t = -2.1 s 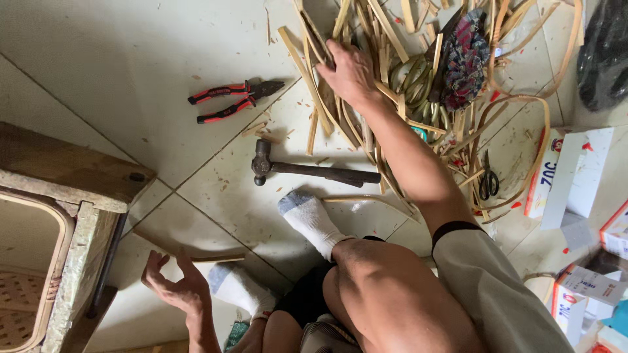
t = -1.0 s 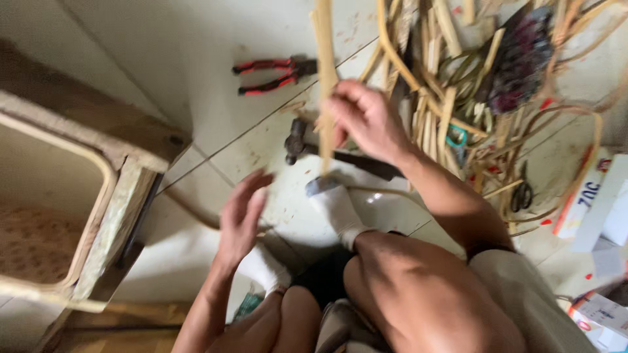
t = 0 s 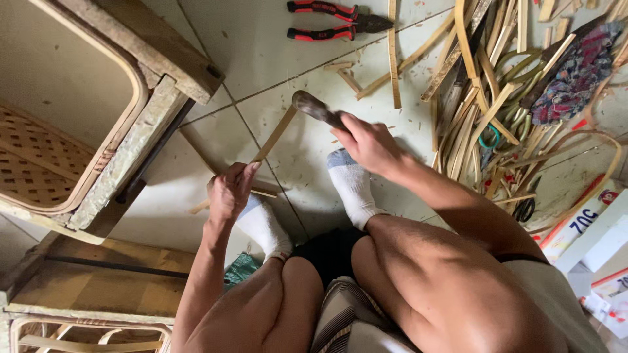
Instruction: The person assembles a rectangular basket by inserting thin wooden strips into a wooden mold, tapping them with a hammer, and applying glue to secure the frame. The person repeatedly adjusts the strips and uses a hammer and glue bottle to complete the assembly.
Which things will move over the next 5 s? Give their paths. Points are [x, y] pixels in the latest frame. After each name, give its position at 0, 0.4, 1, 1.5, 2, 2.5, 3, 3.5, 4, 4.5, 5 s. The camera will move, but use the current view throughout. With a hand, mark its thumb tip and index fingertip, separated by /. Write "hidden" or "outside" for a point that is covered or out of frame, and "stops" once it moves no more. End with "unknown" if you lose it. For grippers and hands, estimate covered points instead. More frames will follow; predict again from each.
ball-peen hammer: [334, 120] [334, 103] [358, 102] [364, 130] [357, 134] [357, 129] [360, 131] [359, 133] [364, 127] stops
flat bamboo strip: [259, 157] [259, 149] [262, 155] [278, 159] [284, 160] [286, 157] [288, 157] [286, 159] [284, 159] [279, 158] [284, 158]
left hand: [254, 166]/[249, 172] [253, 156]/[252, 171] [261, 167]/[253, 160] [268, 159]/[274, 192] [278, 163]/[279, 185] [277, 174]/[284, 166] [278, 171]/[282, 173] [281, 164]/[281, 177] [279, 162]/[277, 177] [277, 163]/[261, 172] [282, 164]/[270, 177]
right hand: [338, 128]/[342, 126] [334, 114]/[338, 108] [354, 111]/[355, 102] [361, 138]/[364, 117] [356, 142]/[358, 123] [359, 143]/[362, 126] stops

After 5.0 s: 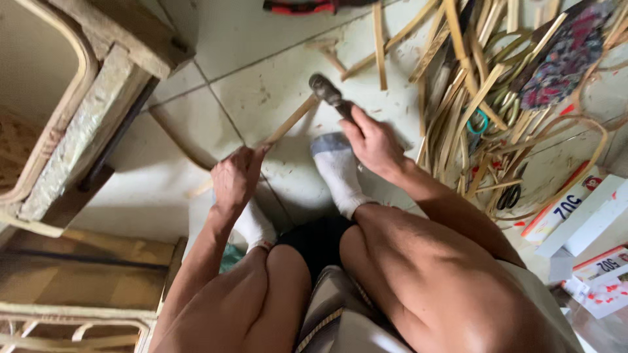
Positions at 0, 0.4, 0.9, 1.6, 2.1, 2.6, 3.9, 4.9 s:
ball-peen hammer: [346, 111] [350, 111] [340, 108] [333, 88] [349, 87] [419, 86] [319, 117] [302, 113]
flat bamboo strip: [267, 144] [269, 144] [260, 133] [263, 132] [264, 131] hidden [266, 120] [264, 122]
left hand: [265, 150]/[253, 164] [267, 144]/[255, 158] [256, 139]/[245, 148] [260, 135]/[245, 150] [267, 134]/[254, 143] [261, 130]/[258, 119] [265, 129]/[265, 145] [263, 125]/[263, 139]
right hand: [346, 124]/[345, 111] [352, 121]/[352, 104] [342, 120]/[344, 104] [339, 101]/[340, 86] [357, 93]/[359, 91] [422, 89]/[414, 86] [325, 125]/[324, 108] [314, 117]/[315, 102]

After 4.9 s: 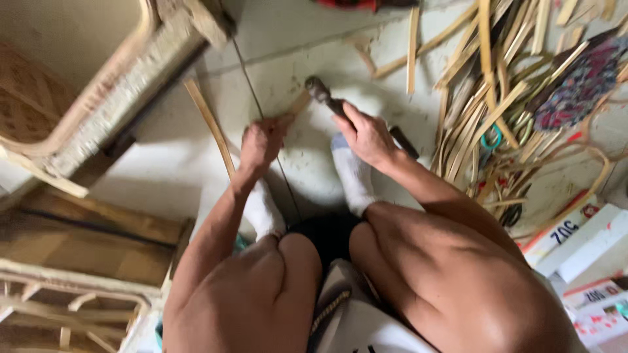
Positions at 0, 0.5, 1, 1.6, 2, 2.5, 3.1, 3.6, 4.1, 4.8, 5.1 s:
ball-peen hammer: [339, 109] [361, 110] [348, 109] [363, 100] [382, 130] [384, 134] [395, 127] stops
flat bamboo strip: [286, 118] [278, 118] [279, 117] [278, 117] [182, 124] [363, 4] hidden hidden hidden hidden hidden
curved bamboo strip: [215, 132] [215, 132] [215, 132] [215, 132] [210, 157] hidden hidden hidden hidden hidden hidden
left hand: [286, 120]/[282, 135] [283, 117]/[273, 128] [282, 114]/[276, 122] [276, 122]/[268, 125] [209, 144]/[191, 149] [348, 89]/[343, 51] outside outside outside outside outside
right hand: [338, 117]/[340, 104] [356, 120]/[356, 109] [340, 116]/[342, 102] [356, 111]/[362, 94] [357, 131]/[366, 115] [352, 147]/[361, 129] [349, 131]/[359, 108] [317, 45]/outside outside outside outside

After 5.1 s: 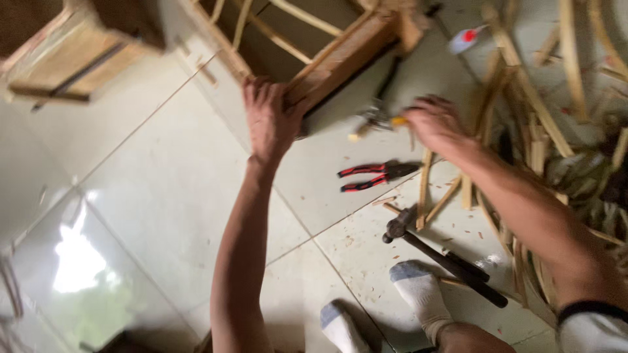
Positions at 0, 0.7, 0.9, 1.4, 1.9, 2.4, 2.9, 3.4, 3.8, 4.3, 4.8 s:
ball-peen hammer: [432, 255] [432, 255] [432, 255] [415, 242] [466, 259] [354, 260] [272, 229] [226, 203] [199, 160] [148, 185] [138, 192]
red and black pliers: [381, 174] [381, 174] [375, 174] [382, 203] stops
pruning shears with yellow and black handles: [381, 118] [444, 113] stops
wooden mold with woven basket: [289, 34] [296, 90] [285, 90] [255, 134] [246, 208] [263, 204] [265, 202] [269, 198] [271, 195] [279, 195] [281, 192]
left hand: [305, 101]/[288, 88] [303, 144]/[277, 140] [296, 151]/[275, 154] [298, 225]/[275, 224] [304, 305]/[281, 297] [273, 303]/[262, 284] [272, 299]/[265, 283] [277, 298]/[270, 281] [279, 298]/[272, 281] [282, 294]/[273, 278] [281, 291]/[274, 274]
right hand: [407, 119]/[396, 116] [448, 157]/[442, 147] [384, 178]/[372, 158] [410, 234]/[417, 212] [474, 246]/[477, 238] [396, 233]/[384, 213] [330, 182]/[330, 173] [286, 149]/[290, 142] [253, 117]/[267, 122] [221, 135]/[238, 139] [206, 146]/[218, 146]

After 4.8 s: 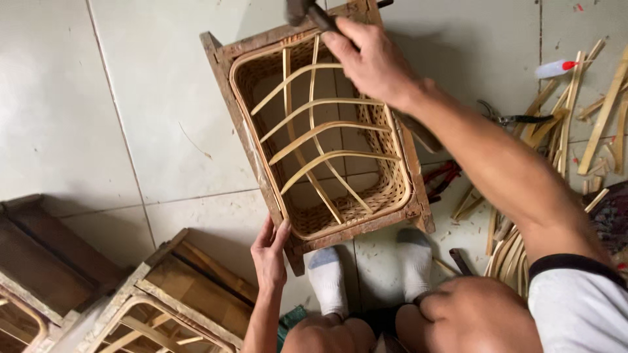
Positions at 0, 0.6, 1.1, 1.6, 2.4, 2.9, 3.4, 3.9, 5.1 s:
ball-peen hammer: [332, 27] [262, 65] [291, 188] [292, 192] [315, 229] [295, 191] [292, 186] [362, 246] [449, 226]
wooden mold with woven basket: [320, 135] [320, 131] [329, 128] [334, 132] [334, 126] [331, 131] [330, 132] [330, 135] [306, 129]
left hand: [285, 227]/[274, 211] [286, 215]/[275, 200] [304, 232]/[282, 212] [320, 235]/[276, 210] [317, 241]/[278, 214] [311, 241]/[281, 215] [322, 247]/[285, 214] [325, 260]/[286, 218] [308, 247]/[325, 229]
right hand: [331, 40]/[330, 50] [273, 77]/[275, 82] [304, 195]/[287, 169] [303, 195]/[289, 177] [321, 231]/[305, 206] [302, 198]/[288, 176] [310, 198]/[293, 176] [370, 255]/[351, 228] [445, 234]/[443, 217]

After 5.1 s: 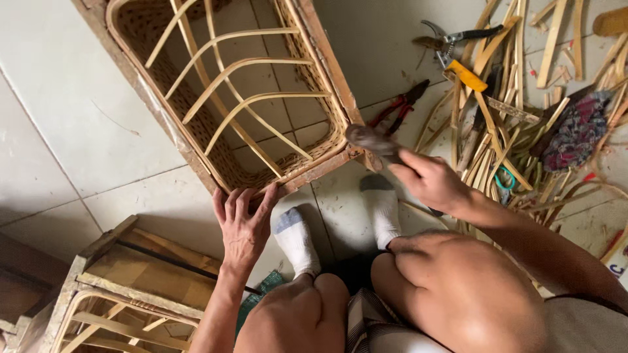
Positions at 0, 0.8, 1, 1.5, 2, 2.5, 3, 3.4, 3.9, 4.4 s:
ball-peen hammer: [397, 157] [412, 108] [411, 129] [402, 138] [395, 142] stops
wooden mold with woven basket: [231, 78] [237, 70] [237, 69] [246, 68] [248, 63] [251, 71] [256, 67] [259, 64] [248, 67] [243, 71]
left hand: [263, 207]/[273, 184] [275, 165]/[252, 138] [278, 161]/[243, 131] [278, 150]/[272, 136] [280, 159]/[271, 155] [304, 179]/[282, 161] [308, 184]/[290, 174] [306, 178]/[284, 168] [301, 179]/[285, 176] [298, 183]/[280, 166]
right hand: [396, 167]/[393, 149] [405, 112]/[410, 101] [407, 136]/[413, 124] [399, 143]/[402, 135] [272, 151]/[267, 136] [261, 125]/[269, 138] [263, 126]/[270, 140] [259, 123]/[261, 131] [238, 134]/[244, 133] [232, 141]/[244, 140]

